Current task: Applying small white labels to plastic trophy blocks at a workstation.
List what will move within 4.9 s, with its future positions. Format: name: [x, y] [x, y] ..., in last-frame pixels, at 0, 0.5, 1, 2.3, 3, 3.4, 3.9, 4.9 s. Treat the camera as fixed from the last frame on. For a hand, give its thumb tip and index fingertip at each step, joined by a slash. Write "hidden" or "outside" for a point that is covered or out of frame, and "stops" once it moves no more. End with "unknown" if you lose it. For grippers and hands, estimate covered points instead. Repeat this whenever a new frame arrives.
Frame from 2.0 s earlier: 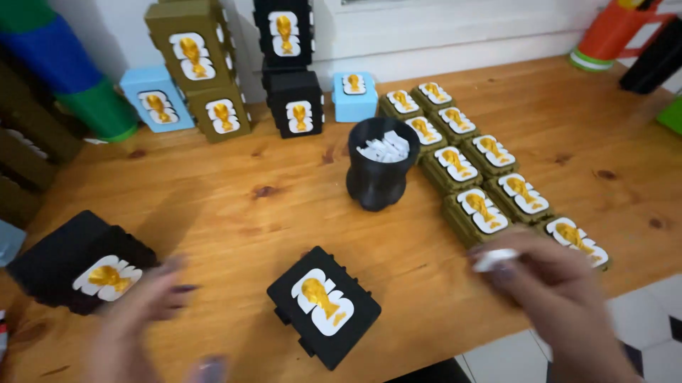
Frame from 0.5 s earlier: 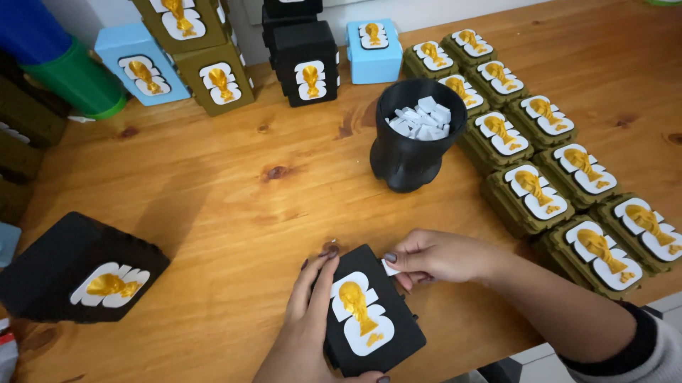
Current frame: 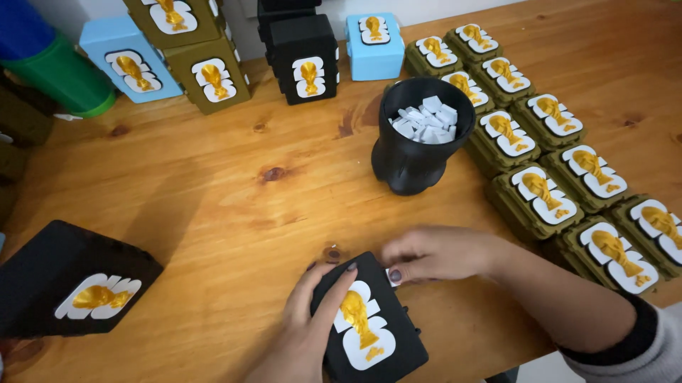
black plastic box with trophy logo: [369, 321] [364, 318] [362, 316] [365, 312] [357, 308] [358, 308] [362, 311] [355, 332]
small white plastic tab: [391, 278] [393, 282] [393, 282] [389, 271] [383, 267] [382, 267] [385, 270] [387, 276]
small white plastic tab: hidden hidden hidden hidden hidden [435, 92] [435, 102] [373, 325]
left hand: [339, 339]/[357, 277] [351, 321]/[359, 280] [348, 318]/[360, 279] [342, 346]/[353, 264] [330, 340]/[346, 259] [334, 349]/[348, 260] [331, 350]/[348, 256] [391, 337]/[365, 307]
right hand: [393, 281]/[403, 280] [396, 281]/[367, 257] [396, 287]/[367, 261] [450, 91]/[450, 88] [445, 119]/[441, 107] [447, 100]/[445, 89] [453, 109]/[430, 90] [382, 317]/[366, 310]

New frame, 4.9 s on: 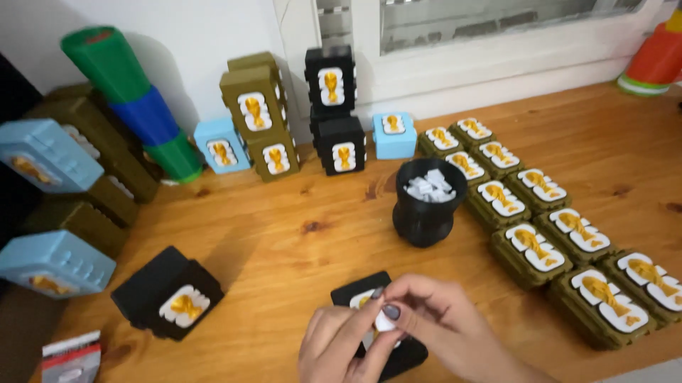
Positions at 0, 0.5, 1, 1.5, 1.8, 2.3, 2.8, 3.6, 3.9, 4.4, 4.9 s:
black plastic box with trophy logo: [373, 319] [373, 319] [373, 319] [392, 321] [390, 316] [388, 312] [388, 320] [386, 322] [368, 324] [349, 277] [351, 81]
small white plastic tab: [398, 291] [397, 287] [397, 287] [406, 289] [404, 288] [403, 287] [408, 295] [409, 304] [404, 311] [387, 267] hidden
small white plastic tab: [386, 319] [399, 331] [405, 326] [434, 322] [423, 328] [422, 335] [423, 341] [418, 343] [407, 350] [385, 296] hidden
left hand: [399, 331]/[380, 302] [407, 345]/[396, 321] [410, 334]/[400, 323] [387, 330]/[376, 282] [392, 322]/[383, 280] [394, 341]/[393, 285] [391, 347]/[390, 292] [396, 343]/[383, 292] [356, 309]/[338, 278] [328, 257]/[326, 222] [341, 79]/[314, 48]
right hand: [392, 314]/[381, 311] [418, 337]/[399, 326] [412, 330]/[401, 334] [437, 321]/[445, 336] [424, 324]/[434, 338] [428, 337]/[438, 350] [430, 344]/[393, 272] [421, 360]/[383, 272] [407, 351]/[382, 262] [432, 300]/[408, 275] unknown

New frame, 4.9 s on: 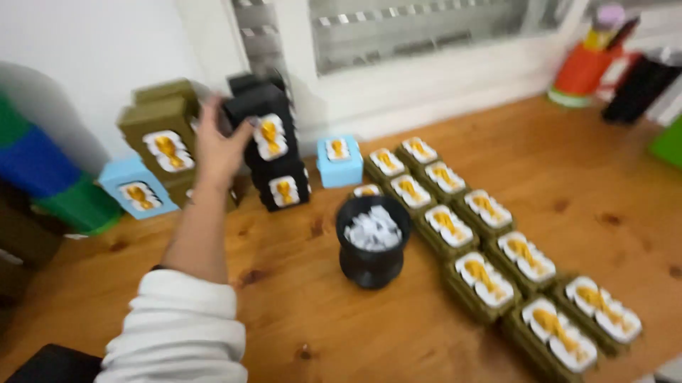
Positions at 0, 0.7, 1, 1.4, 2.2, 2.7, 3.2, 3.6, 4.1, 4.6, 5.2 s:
black plastic box with trophy logo: [261, 128] [251, 139] stops
black plastic box with trophy logo: [53, 367] outside outside outside outside outside outside outside outside outside outside
small white plastic tab: hidden hidden [375, 250] outside [351, 377] outside outside outside outside [314, 375] outside
left hand: [252, 124]/[215, 92] outside/[66, 367] outside/[225, 355] outside/[265, 362] outside outside/[271, 358] outside/[282, 358] outside/[285, 350] outside/[298, 358] outside/[290, 353] outside/[283, 358]

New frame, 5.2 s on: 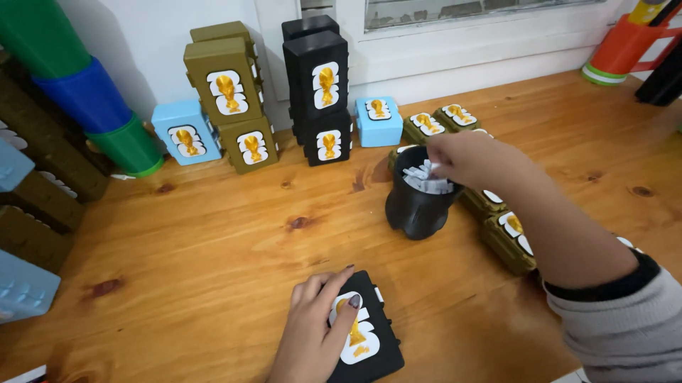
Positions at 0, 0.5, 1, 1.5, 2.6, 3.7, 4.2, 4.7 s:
black plastic box with trophy logo: [360, 328] [361, 332] [378, 333] [366, 326] [366, 323] [370, 319] stops
small white plastic tab: [378, 295] [380, 296] [383, 294] [386, 292] [389, 298] [396, 307] stops
small white plastic tab: [435, 168] [441, 243] [407, 302] [402, 325] [404, 341] hidden hidden hidden
left hand: [352, 304]/[353, 275] [359, 306]/[349, 266] [400, 300]/[402, 304] [363, 301]/[354, 267] [363, 295]/[362, 265] [363, 308]/[363, 292] [378, 312]/[369, 293] [382, 310]/[369, 293]
right hand: [440, 174]/[442, 165] [449, 248]/[450, 240] [408, 311]/[408, 280] [405, 317]/[424, 344] [405, 339]/[362, 275] [406, 352]/[374, 282] [402, 340]/[370, 269] [402, 339]/[377, 292]

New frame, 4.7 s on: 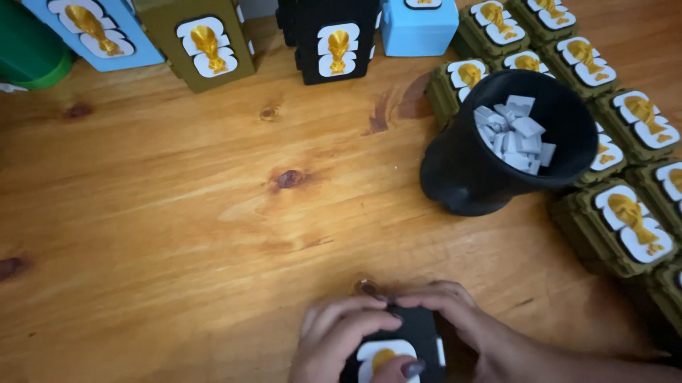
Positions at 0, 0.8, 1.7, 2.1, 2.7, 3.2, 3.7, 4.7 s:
black plastic box with trophy logo: [396, 351] [372, 375] [366, 360] [367, 342] [372, 345] [373, 342] [374, 346] [369, 345]
small white plastic tab: [440, 351] [407, 323] [398, 305] [399, 295] [406, 303] [408, 299] [409, 304] [398, 294]
small white plastic tab: hidden [420, 345] [419, 330] [416, 333] [418, 347] [423, 345] [422, 350] [423, 336]
left hand: [420, 365]/[398, 329] [360, 322]/[352, 288] [359, 320]/[351, 286] [355, 313]/[349, 277] [371, 310]/[358, 272] [372, 312]/[363, 271] [379, 314]/[364, 272] [376, 310]/[357, 267]
right hand: [436, 381]/[404, 307] [418, 336]/[434, 369] [421, 321]/[428, 347] [418, 331]/[428, 357] [431, 356]/[437, 371] [432, 355]/[443, 364] [430, 357]/[435, 360] [435, 341]/[438, 347]

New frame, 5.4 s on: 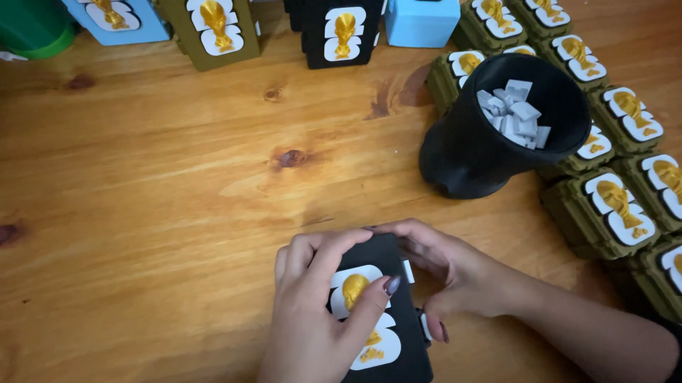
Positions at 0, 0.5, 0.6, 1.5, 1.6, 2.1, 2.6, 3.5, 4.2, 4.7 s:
black plastic box with trophy logo: [375, 314] [377, 321] [377, 320] [378, 308] [377, 306] [381, 304] [377, 291] [379, 303] [378, 313] [334, 206]
small white plastic tab: [408, 271] [414, 282] [414, 281] [415, 273] [415, 273] [419, 269] [415, 262] [421, 273] [420, 284] hidden
small white plastic tab: [426, 327] [428, 336] [427, 335] [428, 318] [426, 319] [427, 321] [417, 313] [428, 327] [424, 338] hidden
left hand: [387, 286]/[371, 236] [394, 293]/[370, 232] [392, 295]/[370, 233] [393, 291]/[366, 228] [392, 292]/[368, 230] [394, 290]/[368, 227] [385, 284]/[361, 223] [396, 290]/[378, 225] [393, 291]/[368, 224] [328, 193]/[300, 150]
right hand: [436, 342]/[376, 235] [438, 353]/[376, 237] [437, 353]/[376, 233] [432, 343]/[383, 230] [431, 342]/[384, 230] [427, 342]/[416, 231] [426, 326]/[434, 341] [439, 347]/[384, 231] [430, 348]/[389, 241] [453, 267]/[501, 198]

